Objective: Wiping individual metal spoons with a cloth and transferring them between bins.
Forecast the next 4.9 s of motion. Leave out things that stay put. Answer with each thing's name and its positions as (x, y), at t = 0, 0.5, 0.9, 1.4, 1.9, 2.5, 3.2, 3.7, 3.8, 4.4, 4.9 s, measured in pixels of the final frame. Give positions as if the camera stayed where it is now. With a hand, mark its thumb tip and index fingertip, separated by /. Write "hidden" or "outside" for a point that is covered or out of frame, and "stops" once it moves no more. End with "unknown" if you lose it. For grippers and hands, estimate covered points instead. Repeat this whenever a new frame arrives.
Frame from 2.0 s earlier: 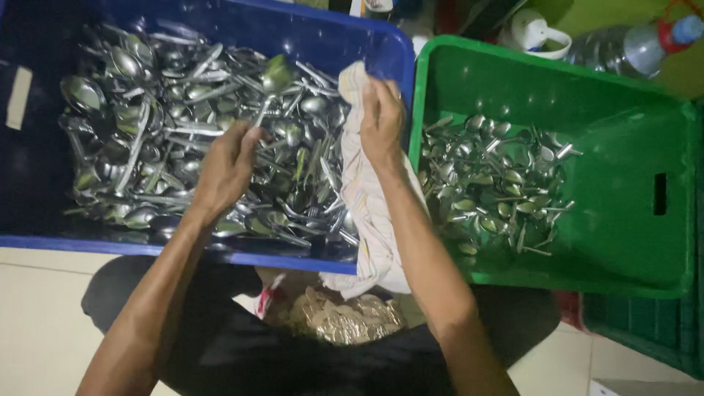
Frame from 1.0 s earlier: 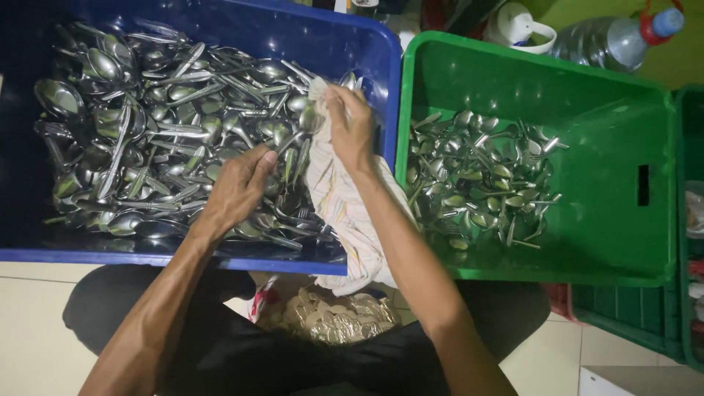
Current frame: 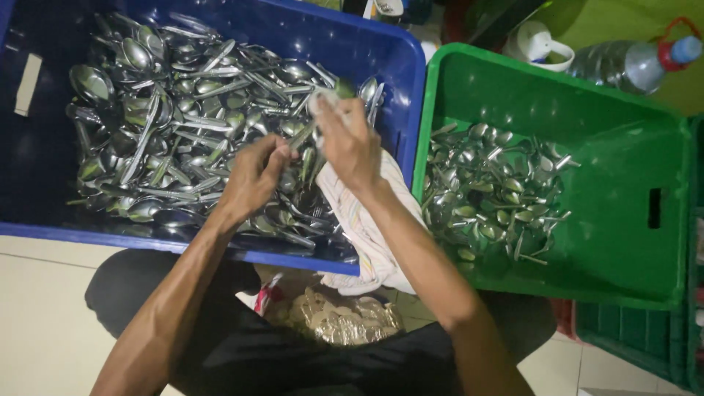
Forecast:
white striped cloth: (368, 220) (348, 199) (353, 214) (343, 226) (349, 229) (360, 221) (365, 219) (365, 222) (360, 223) (361, 223) (340, 206)
metal spoons: (308, 132) (324, 113) (335, 113) (263, 127) (232, 100) (305, 137) (305, 131) (306, 152) (308, 147) (304, 146) (321, 129)
left hand: (287, 153)/(290, 161) (298, 154)/(307, 167) (321, 173)/(321, 182) (252, 112)/(267, 109) (241, 111)/(263, 109) (292, 145)/(305, 163) (295, 150)/(302, 158) (299, 150)/(303, 159) (299, 152)/(304, 161) (300, 147)/(309, 159) (309, 153)/(318, 163)
right hand: (319, 115)/(317, 97) (348, 108)/(344, 112) (327, 111)/(322, 120) (287, 167)/(291, 177) (287, 173)/(290, 180) (319, 122)/(314, 113) (340, 118)/(341, 114) (311, 124)/(316, 131) (325, 112)/(331, 119) (312, 123)/(316, 127) (310, 120)/(315, 116)

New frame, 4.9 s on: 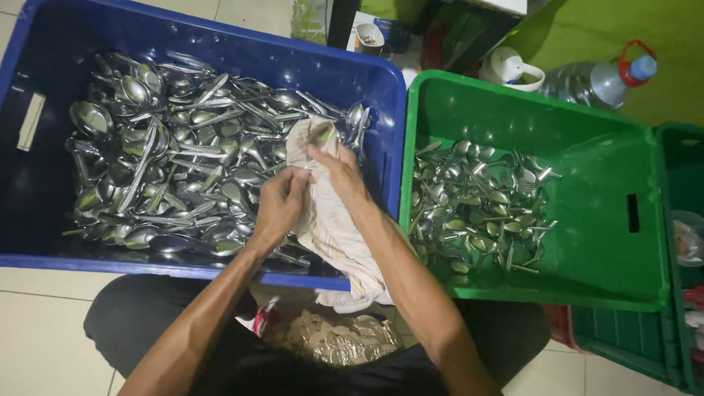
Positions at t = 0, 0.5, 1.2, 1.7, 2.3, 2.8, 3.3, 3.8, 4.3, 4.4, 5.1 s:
white striped cloth: (336, 225) (338, 250) (365, 242) (340, 251) (336, 249) (357, 242) (353, 245) (344, 234) (349, 244) (365, 243) (339, 254)
metal spoons: (315, 154) (281, 171) (274, 171) (255, 177) (265, 145) (300, 163) (303, 158) (320, 161) (283, 183) (271, 170) (241, 179)
left hand: (304, 176)/(313, 185) (267, 144)/(295, 146) (249, 141)/(274, 138) (237, 130)/(264, 155) (281, 152)/(303, 156) (285, 163)/(302, 179) (300, 171)/(303, 178) (315, 181)/(310, 179) (252, 142)/(281, 137) (251, 140)/(286, 137) (186, 120)/(201, 106)
right hand: (305, 146)/(309, 142) (273, 191)/(287, 208) (274, 196)/(273, 194) (272, 203)/(270, 208) (283, 178)/(271, 170) (304, 153)/(304, 147) (308, 152)/(305, 154) (309, 143)/(313, 144) (300, 156)/(291, 148) (278, 177)/(273, 168) (273, 212)/(276, 218)

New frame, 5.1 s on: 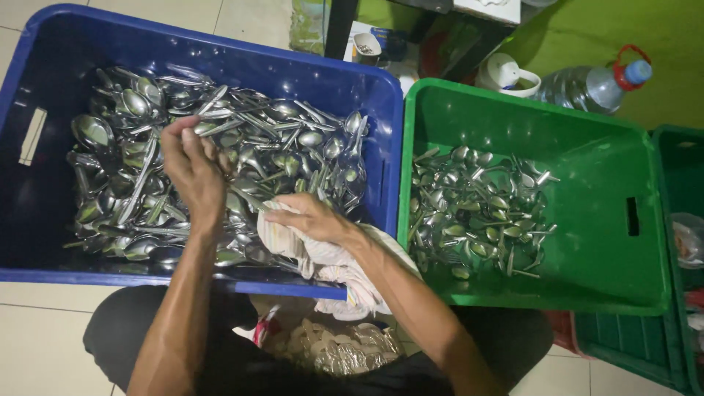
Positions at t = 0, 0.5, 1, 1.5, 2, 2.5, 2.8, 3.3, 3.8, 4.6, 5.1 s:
white striped cloth: (336, 259) (338, 247) (343, 264) (339, 260) (335, 251) (328, 238) (332, 239) (323, 230) (338, 228) (332, 237) (346, 230)
metal spoons: (236, 187) (235, 120) hidden hidden hidden hidden hidden hidden hidden hidden hidden
metal spoons: hidden hidden hidden hidden hidden (268, 141) (282, 180) (258, 127) (272, 144) (265, 152) (271, 146)
left hand: (181, 131)/(195, 117) (183, 128)/(199, 130) (373, 156)/(376, 155) (321, 130)/(322, 132) (258, 131)/(259, 113) (263, 167)/(262, 177) (297, 187)/(296, 194) (258, 158)/(263, 164) (261, 170)/(275, 185) (292, 185)/(271, 189) (270, 169)/(275, 187)
right hand: (269, 219)/(272, 225) (301, 186)/(308, 173) (296, 206)/(292, 198) (290, 217)/(291, 207) (290, 212)/(293, 192) (299, 173)/(306, 168) (308, 159)/(303, 165) (308, 177)/(313, 168) (315, 156)/(322, 148) (288, 190)/(304, 177) (310, 161)/(322, 146)

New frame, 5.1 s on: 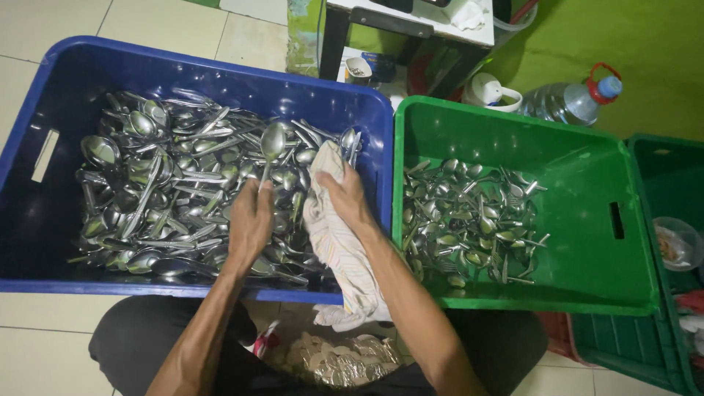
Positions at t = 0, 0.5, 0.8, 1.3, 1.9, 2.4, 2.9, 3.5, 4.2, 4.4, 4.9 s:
white striped cloth: (341, 242) (353, 260) (355, 262) (351, 263) (350, 257) (351, 262) (351, 263) (354, 257) (340, 253) (341, 254) (330, 264)
metal spoons: (268, 163) (296, 191) (298, 195) (295, 193) (287, 180) (292, 186) (295, 190) (299, 182) (299, 166) (304, 173) (249, 191)
left hand: (267, 185)/(272, 202) (292, 201)/(299, 214) (290, 203)/(299, 217) (288, 202)/(299, 218) (276, 196)/(288, 206) (289, 200)/(295, 213) (296, 206)/(289, 207) (292, 202)/(296, 214) (296, 192)/(300, 206) (306, 204)/(299, 224) (225, 156)/(251, 170)
right hand: (306, 176)/(317, 163) (312, 164)/(318, 166) (312, 168)/(317, 166) (300, 175)/(306, 172) (330, 160)/(335, 155) (312, 162)/(312, 157) (308, 160)/(306, 159) (321, 158)/(333, 153) (295, 165)/(295, 168) (302, 167)/(298, 173) (258, 216)/(274, 241)

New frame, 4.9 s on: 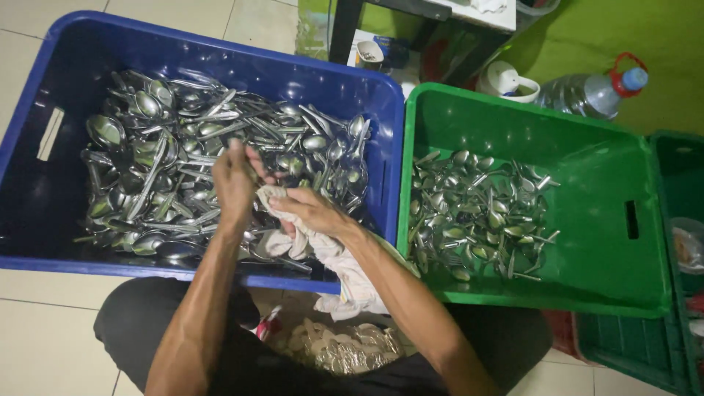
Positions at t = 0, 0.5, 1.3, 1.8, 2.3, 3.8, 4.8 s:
white striped cloth: (336, 255) (331, 251) (339, 254) (355, 259) (351, 247) (359, 263) (359, 260)
metal spoons: (255, 178) (240, 193) (237, 181) (285, 200) (314, 192) (269, 188) (294, 181)
left hand: (231, 142)/(257, 156) (192, 127)/(231, 131) (199, 128)/(252, 156) (280, 172)/(294, 189) (311, 209)/(312, 228) (237, 157)/(256, 152) (293, 186)/(301, 202)
right hand: (264, 204)/(280, 230) (284, 193)/(276, 204) (301, 188)/(295, 192) (300, 169)/(303, 167) (319, 155)/(325, 168) (280, 211)/(282, 203) (298, 178)/(298, 172)

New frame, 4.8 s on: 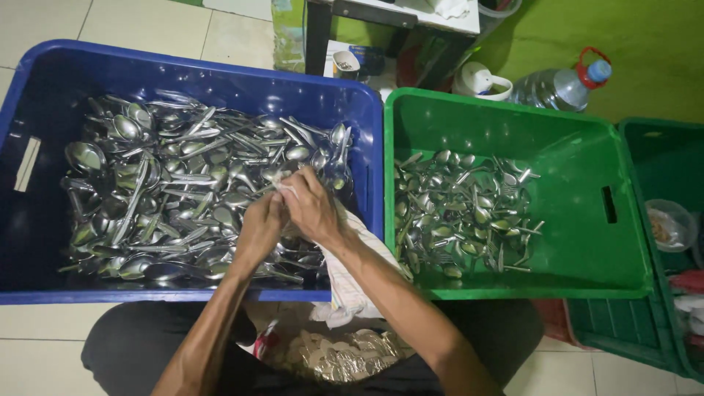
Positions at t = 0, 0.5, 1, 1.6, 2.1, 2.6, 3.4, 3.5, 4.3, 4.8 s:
white striped cloth: (350, 266) (345, 258) (342, 268) (354, 234) (338, 244) (341, 245) (347, 260) (347, 264) (342, 251) (342, 252)
metal spoons: (280, 192) (288, 196) (426, 187) hidden hidden hidden hidden hidden hidden hidden
metal spoons: hidden hidden hidden hidden hidden hidden (289, 198) (285, 200) (301, 196) (299, 188)
left hand: (279, 197)/(289, 213) (280, 209)/(287, 206) (395, 193)/(382, 161) (347, 187)/(345, 171) (239, 194)/(238, 191) (235, 201)/(231, 196) (281, 191)/(286, 201) (280, 187)/(286, 198) (296, 211)/(290, 200) (299, 203)/(308, 188)
right hand: (284, 189)/(284, 183) (304, 167)/(302, 167) (312, 173)/(309, 171) (358, 167)/(339, 168) (315, 151)/(324, 150) (328, 155)/(322, 156) (304, 169)/(300, 161) (292, 178)/(284, 172) (306, 173)/(315, 162) (319, 165)/(318, 162)

